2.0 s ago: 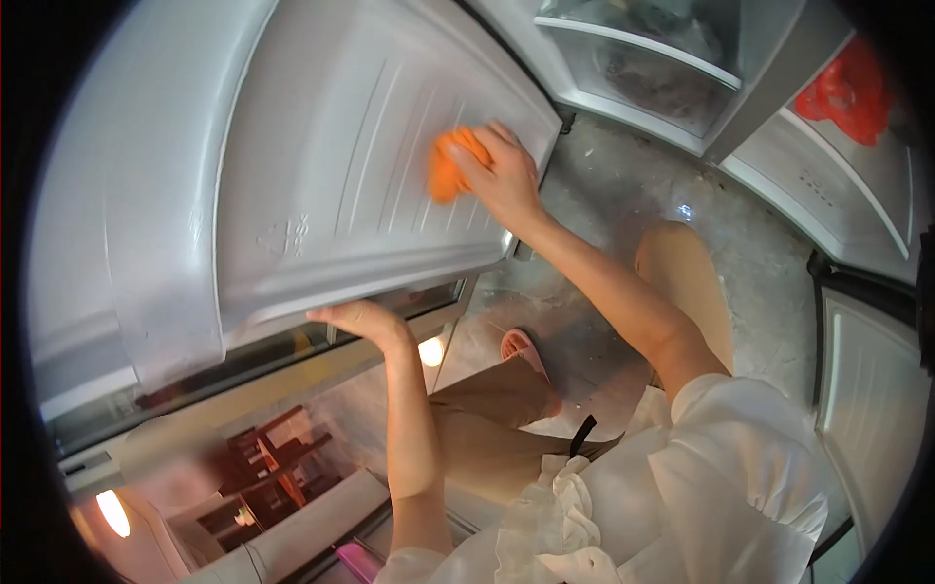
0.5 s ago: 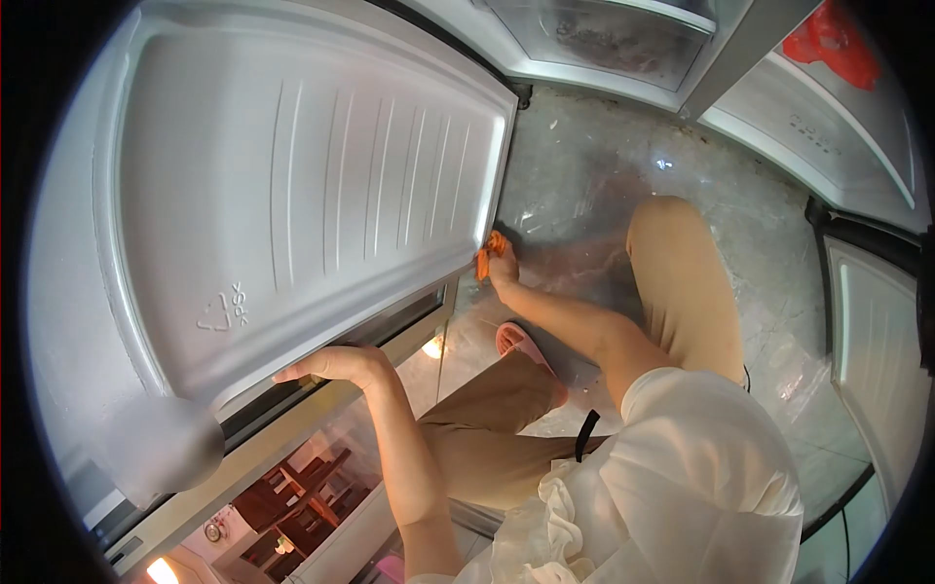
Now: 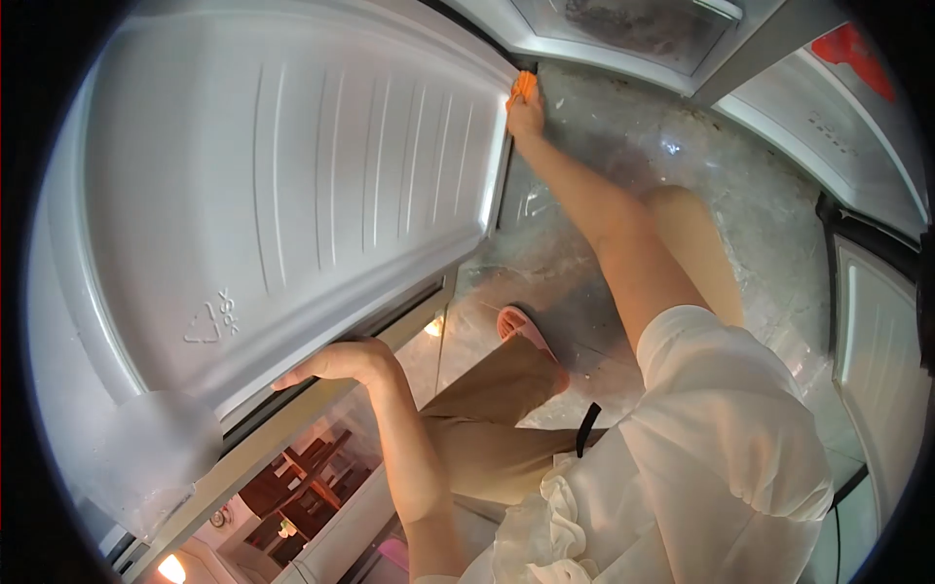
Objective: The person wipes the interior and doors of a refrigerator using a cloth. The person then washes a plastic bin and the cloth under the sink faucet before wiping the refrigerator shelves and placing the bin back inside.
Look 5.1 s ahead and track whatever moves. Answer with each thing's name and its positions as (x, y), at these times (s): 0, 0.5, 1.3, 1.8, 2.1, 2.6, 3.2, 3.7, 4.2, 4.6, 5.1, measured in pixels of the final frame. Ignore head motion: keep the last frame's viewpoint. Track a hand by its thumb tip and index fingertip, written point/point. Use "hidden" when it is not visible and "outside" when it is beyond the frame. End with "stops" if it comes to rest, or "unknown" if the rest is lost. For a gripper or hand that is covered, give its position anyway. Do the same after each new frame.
orange cloth: (522, 88) (493, 234) (506, 275) (487, 250) (470, 264) (325, 387) (339, 474) (489, 291) hidden (420, 11) (93, 425)
left hand: (272, 384)/(262, 360) (268, 371)/(275, 334) (269, 378)/(270, 331) (267, 382)/(265, 337) (271, 381)/(269, 332) (263, 381)/(267, 334) (273, 368)/(258, 335) (232, 465)/(205, 431) (191, 454)/(180, 425) (194, 454)/(186, 432) (191, 457)/(180, 445)
right hand: (515, 96)/(524, 83) (490, 226)/(486, 226) (505, 245)/(497, 235) (489, 227)/(481, 223) (472, 240)/(460, 243) (310, 360)/(299, 372) (313, 479)/(306, 444) (487, 219)/(448, 242) unknown

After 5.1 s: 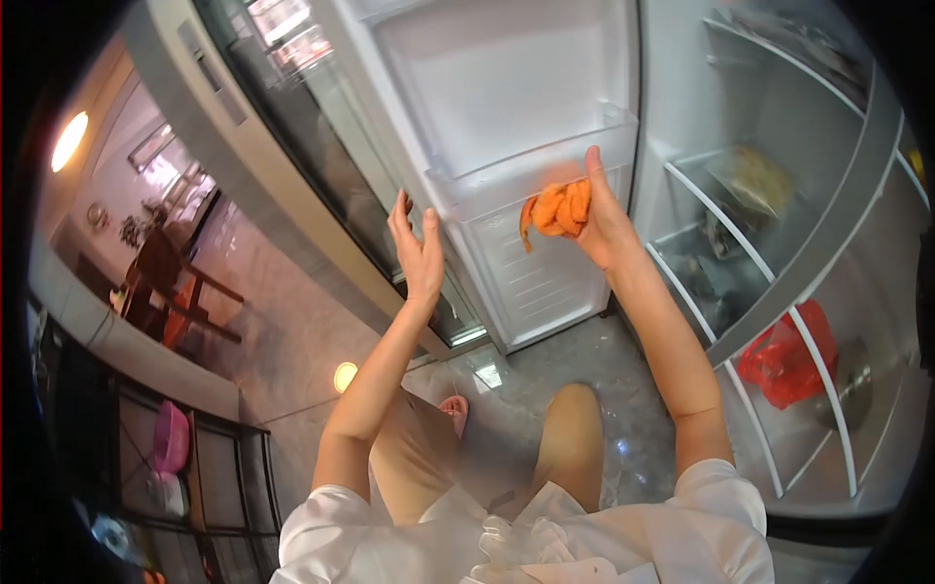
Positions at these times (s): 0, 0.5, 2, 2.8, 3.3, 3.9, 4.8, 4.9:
orange cloth: (560, 209) (545, 200) (551, 204) (529, 151) (522, 155) (518, 166) (543, 211) (548, 166)
clear plastic bin: (533, 178) (533, 178) (533, 178) (520, 169) (510, 192) (545, 158) (549, 185) (552, 167)
refrigerator door with display panel: (504, 88) (504, 88) (504, 88) (514, 76) (496, 93) (473, 9) outside outside
left hand: (428, 212)/(400, 196) (437, 134)/(365, 124) (427, 143)/(366, 120) (430, 147)/(363, 122) (440, 150)/(375, 117) (438, 149)/(376, 104) (416, 63)/(359, 58) (419, 77)/(363, 72)
right hand: (593, 157)/(560, 194) (567, 127)/(547, 164) (569, 129)/(554, 166) (519, 165)/(514, 134) (520, 184)/(526, 169) (534, 166)/(536, 164) (568, 156)/(561, 190) (563, 113)/(568, 151)

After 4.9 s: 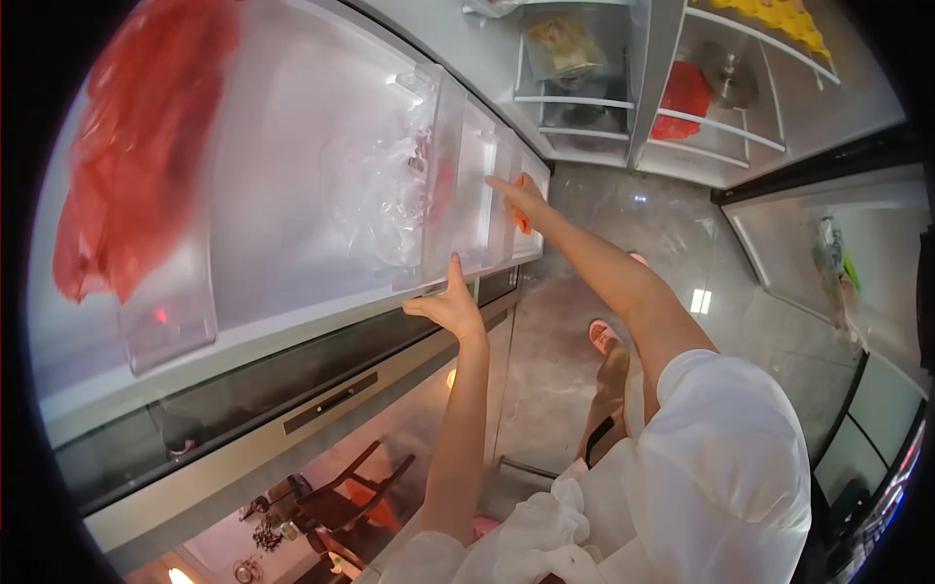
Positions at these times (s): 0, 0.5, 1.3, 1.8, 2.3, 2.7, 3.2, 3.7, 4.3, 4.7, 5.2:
orange cloth: (522, 213) (521, 189) (555, 223) (620, 287) (510, 141) (499, 222) (506, 165) (484, 159) (479, 249) (523, 279) (504, 241)
clear plastic bin: (503, 197) (500, 198) (526, 208) (599, 292) (515, 385) (514, 392) (518, 378) (528, 373) (532, 382) (533, 376) (534, 373)
left hand: (454, 261)/(410, 288) (447, 255)/(400, 272) (450, 254)/(402, 271) (615, 316)/(597, 305) (517, 408)/(519, 395) (517, 417)/(519, 406) (524, 405)/(527, 395) (527, 398)/(529, 389) (530, 400)/(532, 391) (530, 396)/(532, 388) (534, 393)/(536, 387)
right hand: (494, 184)/(513, 193) (513, 194)/(520, 183) (537, 200)/(537, 202) (628, 290)/(620, 286) (500, 152)/(505, 140) (485, 238)/(486, 227) (490, 194)/(493, 174) (486, 161)/(490, 156) (469, 265)/(457, 258) (524, 263)/(523, 257) (500, 252)/(498, 255)

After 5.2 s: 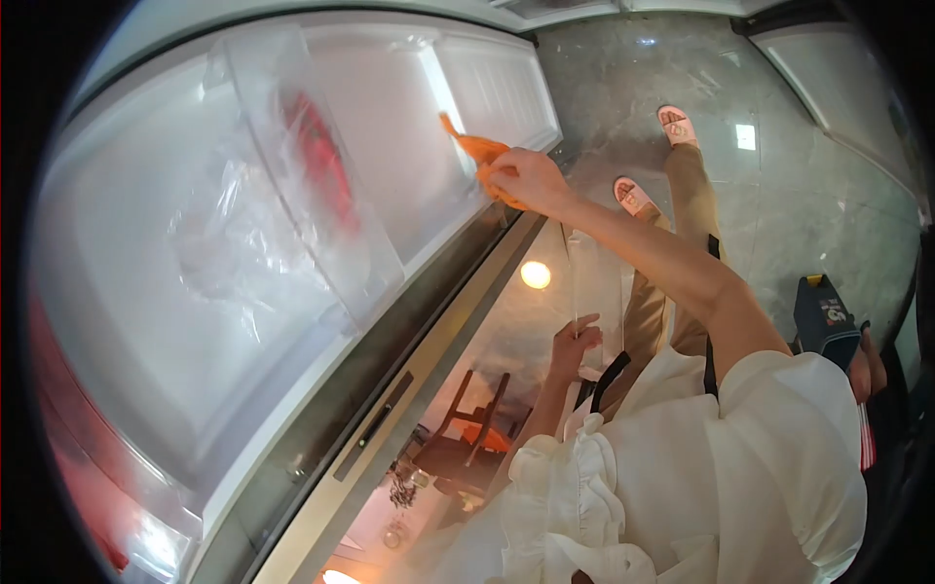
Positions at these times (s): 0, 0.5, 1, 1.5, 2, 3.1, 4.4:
orange cloth: (489, 164) (491, 121) (518, 189) (532, 143) (439, 18) (375, 12) (396, 15)
clear plastic bin: (590, 298) (593, 286) (600, 289) (598, 284) (591, 278) (600, 283) (613, 256)
left hand: (595, 328)/(596, 316) (598, 315)/(599, 303) (600, 316)/(600, 307) (599, 311)/(599, 300) (592, 307)/(592, 298) (598, 310)/(598, 301) (615, 288)/(615, 278)
right hand: (488, 181)/(490, 184) (487, 134)/(490, 128) (507, 160)/(501, 152) (526, 146)/(533, 141) (435, 60)/(430, 57) (357, 20)/(365, 3) (379, 35)/(370, 15)

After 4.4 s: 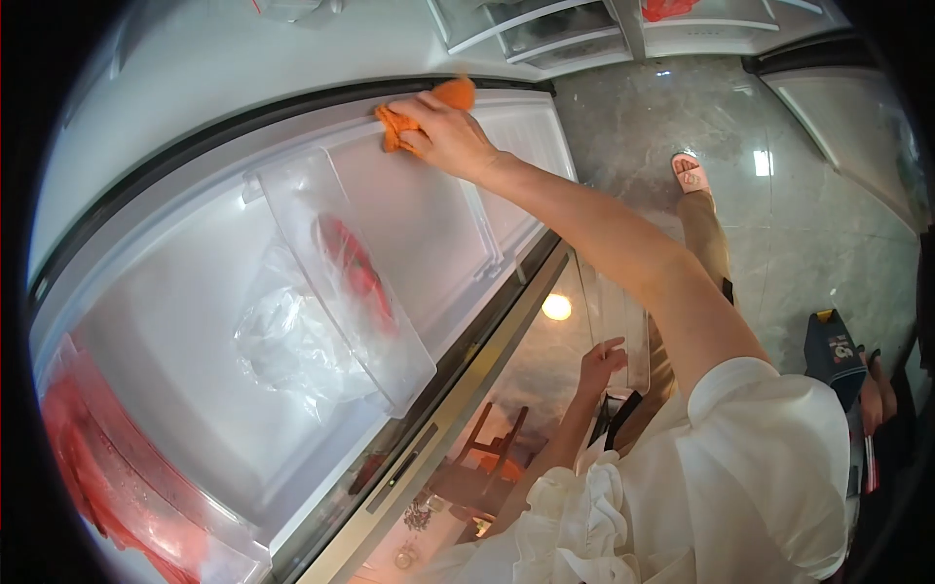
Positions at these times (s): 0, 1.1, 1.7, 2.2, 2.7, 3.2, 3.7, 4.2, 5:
orange cloth: (416, 114) (473, 140) (495, 239) (555, 205) (518, 232) (485, 248) (518, 247) (544, 226) (753, 402)
clear plastic bin: (619, 321) (615, 347) (608, 347) (612, 365) (631, 357) (630, 351) (635, 331) (630, 338) (601, 351)
left hand: (620, 352)/(620, 342) (609, 370)/(611, 360) (606, 372)/(606, 361) (608, 390)/(608, 380) (630, 377)/(631, 368) (628, 380)/(629, 369) (630, 368)/(631, 363) (631, 360)/(632, 350) (595, 379)/(602, 364)
right hand: (402, 136)/(392, 113) (472, 133)/(481, 122) (494, 248)/(503, 231) (550, 195)/(541, 193) (507, 237)/(512, 214) (489, 253)/(482, 235) (523, 257)/(517, 240) (537, 220)/(534, 216) (776, 373)/(748, 370)

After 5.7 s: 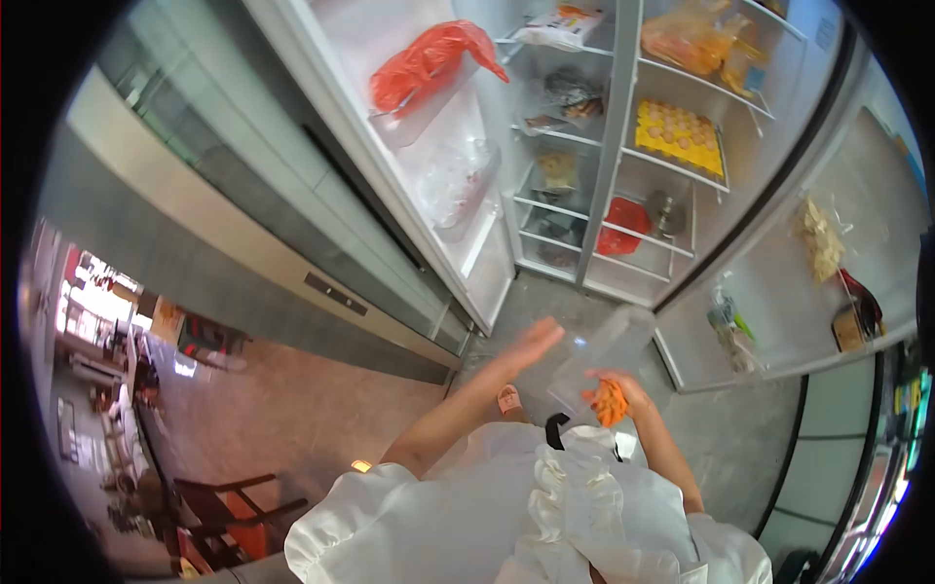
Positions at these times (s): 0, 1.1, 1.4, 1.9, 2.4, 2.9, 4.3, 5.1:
orange cloth: (609, 401) (830, 412) (848, 375) (833, 394) (743, 413) (690, 412) (750, 454) (849, 476)
clear plastic bin: (602, 361) (843, 425) (858, 384) (856, 385) (772, 389) (715, 410) (764, 463) (864, 464)
refrigerator door with display panel: (431, 139) (485, 133) (540, 80) (544, 68) (535, 67) (535, 67) hidden hidden
plain dark refrigerator door: (818, 255) (818, 255) (827, 273) (851, 279) (829, 280) (777, 166) (664, 120) hidden
left hand: (552, 331)/(549, 327) (525, 205)/(483, 195) (581, 235)/(582, 199) (595, 190)/(605, 175) (621, 263)/(639, 239) (659, 309)/(639, 251) (635, 206)/(607, 213) (874, 450)/(864, 461)
right hand: (603, 375)/(589, 371) (841, 418)/(849, 401) (863, 371)/(862, 357) (850, 388)/(849, 373) (768, 410)/(768, 394) (708, 404)/(705, 397) (762, 455)/(763, 441) (861, 467)/(852, 465)

